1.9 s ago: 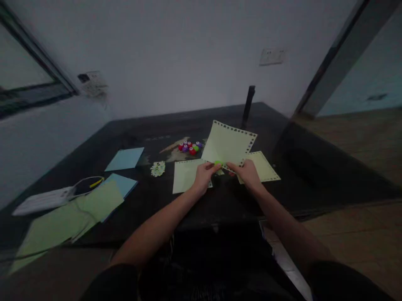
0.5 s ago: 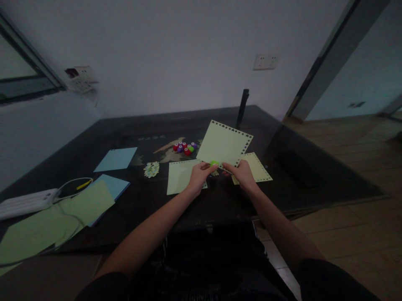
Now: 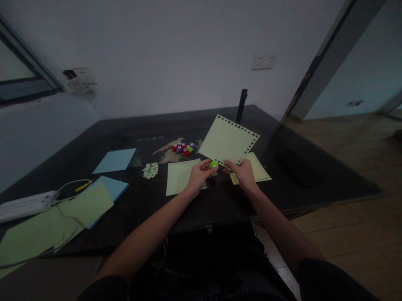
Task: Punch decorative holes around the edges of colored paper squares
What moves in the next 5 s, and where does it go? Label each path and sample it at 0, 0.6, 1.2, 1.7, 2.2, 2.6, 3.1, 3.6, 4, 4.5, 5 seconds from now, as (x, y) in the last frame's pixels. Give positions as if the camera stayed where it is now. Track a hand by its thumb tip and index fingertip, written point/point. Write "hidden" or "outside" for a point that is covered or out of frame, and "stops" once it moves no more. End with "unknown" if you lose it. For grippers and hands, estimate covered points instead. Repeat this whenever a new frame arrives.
light green punched paper square: (227, 142) (230, 140) (231, 140) (260, 132) (273, 134) (274, 134) (275, 133) (261, 137) (242, 148) (241, 150) (245, 160)
green craft punch: (214, 165) (211, 167) (210, 169) (210, 163) (221, 153) (227, 149) stops
left hand: (218, 168)/(214, 161) (217, 173)/(211, 156) (210, 174)/(216, 162) (213, 166)/(210, 158) (222, 151)/(222, 151) (230, 147)/(227, 148) (228, 147)/(226, 149) (223, 143)/(226, 143) (223, 155)/(222, 156) (223, 158)/(223, 160) (230, 167)/(229, 162)
right hand: (224, 160)/(225, 162) (226, 159)/(227, 161) (226, 158)/(226, 160) (252, 149)/(252, 151) (264, 150)/(266, 150) (267, 151)/(268, 150) (267, 151)/(268, 150) (260, 153)/(259, 153) (248, 162)/(246, 161) (258, 155)/(259, 153) (263, 158)/(262, 153)

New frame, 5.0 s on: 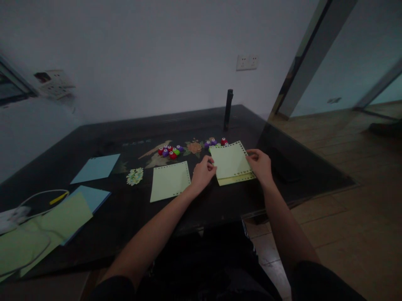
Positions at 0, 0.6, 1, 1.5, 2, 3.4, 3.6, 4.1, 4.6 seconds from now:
light green punched paper square: (231, 160) (231, 168) stops
left hand: (216, 168)/(215, 163) (217, 175)/(219, 172) (217, 176)/(220, 173) (217, 176)/(219, 174) (217, 175)/(220, 174) (169, 175)/(166, 166) (169, 175)/(166, 166) (168, 175)/(164, 163) (166, 173)/(163, 163)
right hand: (247, 157)/(247, 152) (248, 165)/(244, 161) (248, 165)/(243, 162) (249, 167)/(243, 163) (248, 166)/(244, 163) (184, 168)/(181, 161) (184, 167)/(181, 163) (183, 167)/(182, 160) (182, 170)/(186, 169)

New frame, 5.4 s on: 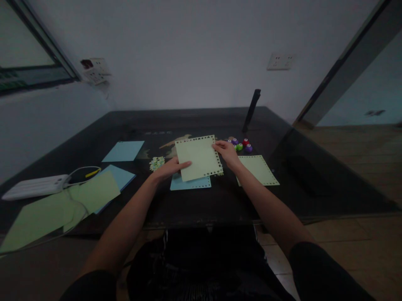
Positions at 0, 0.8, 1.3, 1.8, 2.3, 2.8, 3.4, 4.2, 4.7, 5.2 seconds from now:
light green punched paper square: (198, 158) (197, 157) (168, 137) (171, 137) (191, 138) (204, 143) (205, 143) (208, 146) (210, 146) (212, 148)
purple craft punch: (201, 144) (201, 144) (201, 144) (202, 144) (220, 152) (227, 158) (226, 159) (227, 158) (224, 160) (224, 161)
left hand: (190, 163)/(191, 163) (190, 168)/(189, 169) (173, 148)/(172, 149) (178, 151)/(176, 150) (196, 154)/(195, 152) (207, 160)/(206, 160) (208, 161)/(206, 161) (209, 163)/(207, 160) (209, 164)/(209, 163) (209, 166)/(208, 172)
right hand: (212, 146)/(213, 147) (215, 139)/(214, 141) (206, 145)/(203, 140) (202, 147)/(201, 144) (218, 155)/(217, 147) (228, 157)/(226, 153) (228, 157)/(227, 154) (227, 158)/(227, 156) (224, 161)/(225, 158) (222, 164)/(225, 159)

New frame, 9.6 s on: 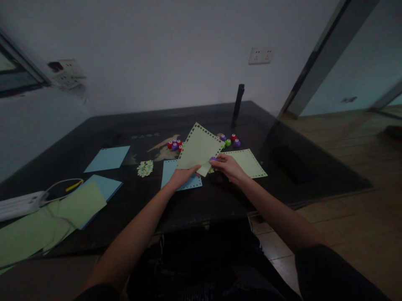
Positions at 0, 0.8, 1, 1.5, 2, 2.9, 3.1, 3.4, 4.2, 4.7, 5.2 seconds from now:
light green punched paper square: (200, 148) (200, 149) (201, 149) (202, 149) (201, 147) (196, 145) (193, 144) stops
purple craft punch: (213, 160) (214, 161) (214, 160) (213, 161) (217, 159) (213, 159) (213, 159) (213, 157) (214, 158) (212, 156) (214, 151)
right hand: (210, 163)/(214, 161) (210, 163)/(213, 160) (211, 163)/(213, 160) (211, 162)/(215, 160) (211, 162)/(215, 159) (210, 162)/(211, 156) (211, 158)/(210, 157) (216, 151)/(212, 158) (217, 153)/(217, 159) (219, 148)/(217, 156) (215, 156)/(214, 151)

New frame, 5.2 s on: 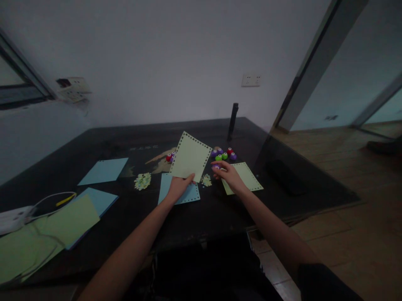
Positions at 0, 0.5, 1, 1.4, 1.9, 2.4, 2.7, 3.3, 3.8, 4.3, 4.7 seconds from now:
light green punched paper square: (190, 157) (192, 157) (193, 158) (193, 159) (193, 158) (202, 163) (203, 161) (225, 154) (240, 172) (240, 177) (240, 177)
purple craft punch: (217, 169) (234, 146) (239, 150) (237, 151) stops
left hand: (193, 175)/(193, 179) (194, 175)/(193, 177) (194, 176)/(193, 178) (195, 177)/(193, 178) (193, 175)/(192, 179) (196, 177)/(196, 172) (193, 173)/(193, 172) (208, 161)/(202, 160) (226, 177)/(225, 175) (224, 182)/(225, 180) (224, 182)/(226, 180)
right hand: (213, 169)/(212, 164) (231, 149)/(231, 147) (236, 153)/(236, 151) (231, 154)/(232, 152) (231, 150)/(232, 149) (216, 157)/(216, 157) (218, 161)/(221, 160) (241, 159)/(242, 157) (254, 172)/(254, 166) (252, 176)/(252, 170) (252, 177)/(251, 172)

